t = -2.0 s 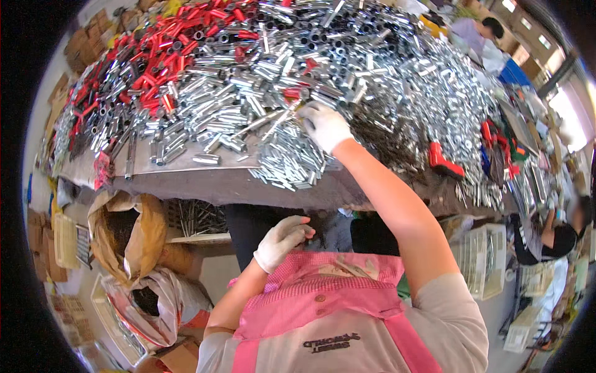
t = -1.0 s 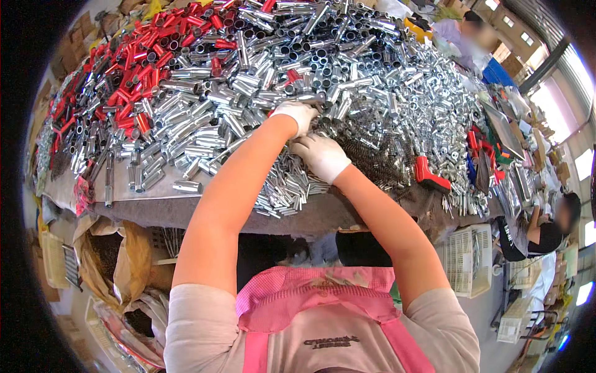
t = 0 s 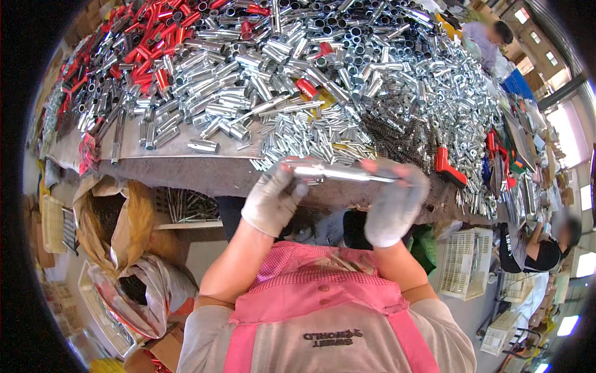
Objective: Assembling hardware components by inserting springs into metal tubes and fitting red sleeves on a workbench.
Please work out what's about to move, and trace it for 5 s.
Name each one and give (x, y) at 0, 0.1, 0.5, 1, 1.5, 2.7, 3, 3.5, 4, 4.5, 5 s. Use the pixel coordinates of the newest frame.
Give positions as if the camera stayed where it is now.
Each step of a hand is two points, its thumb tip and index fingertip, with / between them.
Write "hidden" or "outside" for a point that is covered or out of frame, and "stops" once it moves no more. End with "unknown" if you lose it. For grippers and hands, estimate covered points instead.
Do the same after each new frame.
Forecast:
slotted silver inner tube: (345, 173) (290, 176) (273, 176) (299, 176) (301, 179) (272, 176) (302, 171) (303, 230) hidden hidden hidden
short silver collar: (307, 172) (325, 175) (273, 206) (290, 204) (287, 201) (267, 200) hidden hidden hidden hidden hidden
thin silver piston rod: hidden hidden hidden (380, 67) (328, 153) hidden hidden hidden hidden hidden hidden
silver outer tube: hidden hidden hidden hidden hidden (336, 76) (350, 129) (325, 218) (321, 229) (297, 196) (310, 197)
left hand: (293, 173)/(298, 161) (298, 175)/(300, 162) (266, 176)/(281, 165) (287, 179)/(296, 166) (289, 177)/(302, 182) (262, 184)/(268, 179) (282, 181)/(286, 184) (306, 215)/(310, 217) (318, 217)/(329, 221) (282, 192)/(293, 200) (304, 200)/(311, 190)
right hand: (384, 177)/(378, 159) (350, 179)/(339, 163) (381, 115)/(374, 105) (394, 70)/(388, 62) (350, 149)/(338, 128) (328, 87)/(335, 73) (361, 117)/(355, 116) (350, 189)/(345, 190) (334, 195)/(324, 198) (342, 165)/(341, 158) (333, 205)/(324, 194)

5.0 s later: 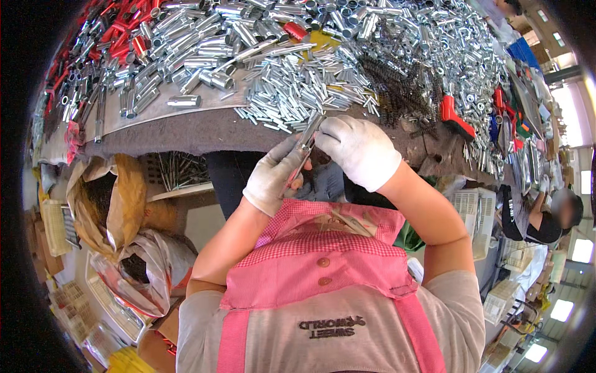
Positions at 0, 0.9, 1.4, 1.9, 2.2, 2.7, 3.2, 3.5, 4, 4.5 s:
silver outer tube: (304, 145) (265, 142) (292, 153) (268, 136) (285, 142) (336, 184) hidden hidden hidden hidden
red sleeve: (295, 30) (294, 22) (313, 136) (274, 110) (298, 119) (360, 178) (358, 196) (341, 178) (326, 218) (324, 234)
black coil spring: hidden hidden hidden hidden (346, 64) (404, 171) (387, 192) (349, 167) (349, 215) hidden
red pistol-grip handle: (453, 118) (453, 118) (453, 118) (453, 118) (453, 118) (453, 118) (453, 118) (447, 112) (388, 208) (364, 224)
left hand: (297, 149)/(305, 139) (267, 154)/(276, 148) (302, 174)/(293, 141) (294, 136)/(287, 126) (312, 147)/(307, 128) (357, 212)/(366, 159) (358, 215)/(361, 192) (343, 196)/(337, 179) (324, 238)/(323, 220) (317, 254)/(327, 239)
right hand: (330, 153)/(319, 141) (307, 32)/(310, 20) (327, 139)/(314, 127) (331, 20)/(325, 19) (350, 64)/(338, 60) (407, 178)/(399, 166) (399, 185)/(394, 167) (445, 122)/(454, 102) (390, 222)/(383, 203) (375, 225)/(362, 217)

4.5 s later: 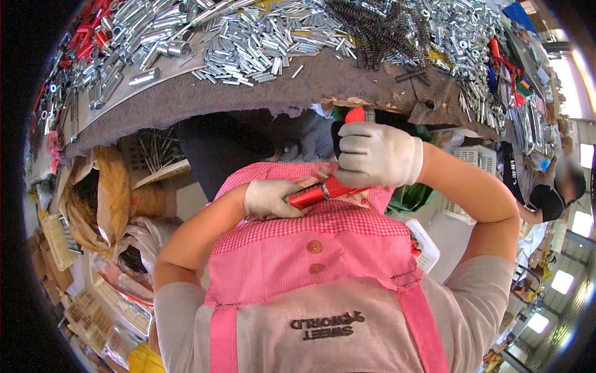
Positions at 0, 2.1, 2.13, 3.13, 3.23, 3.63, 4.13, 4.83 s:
slotted silver inner tube: hidden (261, 21) (263, 17) (365, 87) (348, 67) (329, 63) (357, 71) (337, 138)
silver outer tube: hidden (278, 53) (277, 55) (337, 99) (327, 86) (317, 84) (333, 90) (324, 143)
red sleeve: (307, 196) (302, 82) (291, 88) hidden hidden hidden hidden hidden
red pistol-grip handle: (346, 179) (332, 129) (320, 137) (256, 111) hidden hidden hidden (239, 164)
silver nozzle tube: hidden hidden hidden hidden hidden outside (400, 46) (367, 125)
left hand: (300, 218)/(312, 201) (259, 26)/(286, 23) (258, 33)/(285, 25) (331, 112)/(337, 96) (322, 99)/(332, 86) (314, 94)/(324, 84) (328, 98)/(338, 93) (329, 153)/(334, 136)
right hand: (361, 181)/(344, 172) (347, 126)/(351, 82) (360, 122)/(357, 80) (386, 84)/(365, 81) outside outside (413, 54)/(396, 34) (380, 111)/(361, 75)

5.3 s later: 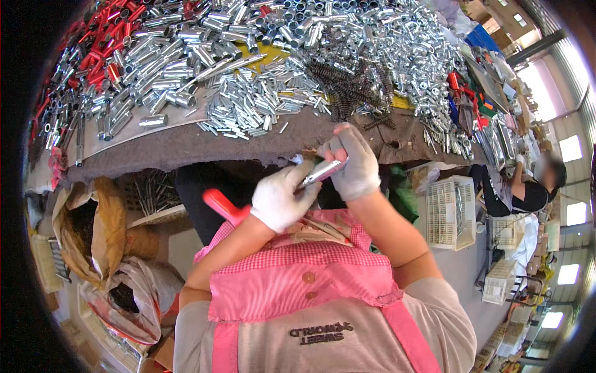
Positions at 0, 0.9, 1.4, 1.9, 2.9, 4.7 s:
silver outer tube: (305, 183) (293, 180) (262, 195) hidden hidden hidden
red sleeve: hidden hidden (290, 203) (298, 218) hidden hidden
red pistol-grip handle: (226, 207) (221, 208) (332, 213) (307, 228) hidden (375, 294)
silver nozzle tube: (325, 170) (319, 161) (243, 188) hidden hidden hidden
left hand: (315, 186)/(312, 165) (306, 179)/(300, 162) (228, 163)/(231, 163) (293, 218)/(295, 218) (291, 192)/(287, 193) (291, 202)/(294, 201)
right hand: (345, 128)/(337, 132) (339, 135)/(332, 125) (326, 230)/(323, 204) (314, 227)/(311, 217) (296, 210)/(299, 207) (379, 285)/(378, 279)

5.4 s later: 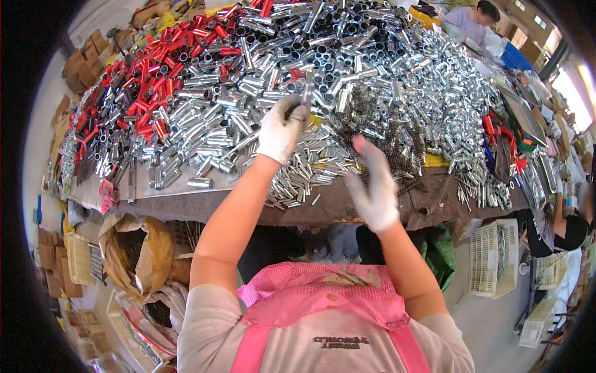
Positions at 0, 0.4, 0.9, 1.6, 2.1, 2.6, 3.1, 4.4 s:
slotted silver inner tube: (306, 101) (344, 135) (344, 163) (356, 162) (299, 187) (302, 185) (305, 195) (254, 159)
short silver collar: hidden hidden (306, 143) (279, 114) (306, 200) (296, 217) hidden hidden
left hand: (303, 110)/(303, 101) (294, 104)/(279, 103) (301, 131)/(305, 129) (289, 117)/(286, 103) (293, 170)/(306, 165) (292, 187)/(303, 179) (300, 196)/(304, 188) (252, 175)/(249, 165)
right hand: (350, 174)/(362, 140) (357, 156)/(362, 147) (372, 181)/(371, 171) (386, 175)/(385, 172) (363, 157)/(363, 144) (386, 83)/(389, 72) (313, 196)/(302, 187) (322, 87)/(314, 79)

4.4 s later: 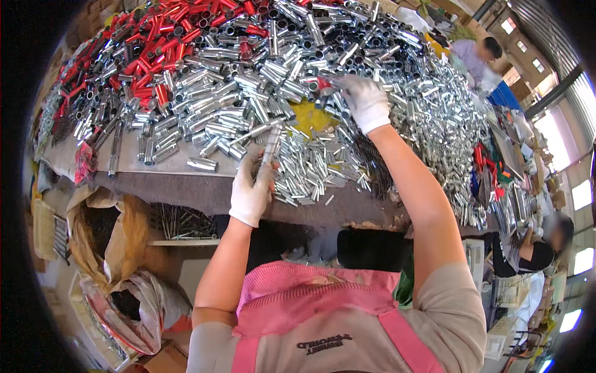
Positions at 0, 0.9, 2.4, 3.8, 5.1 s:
slotted silver inner tube: (272, 149) (311, 238) hidden hidden hidden
silver outer tube: hidden (338, 223) (298, 219) (268, 215) (344, 249)
red sleeve: (324, 84) (324, 84) (324, 84) (320, 126) (386, 245)
left hand: (268, 166)/(264, 154) (315, 228)/(313, 228) (281, 221)/(295, 224) (270, 225)/(271, 217) (344, 271)/(340, 232)
right hand: (350, 91)/(344, 82) (349, 216)/(344, 194) (333, 199)/(330, 193) (329, 130)/(324, 114) (378, 249)/(380, 234)

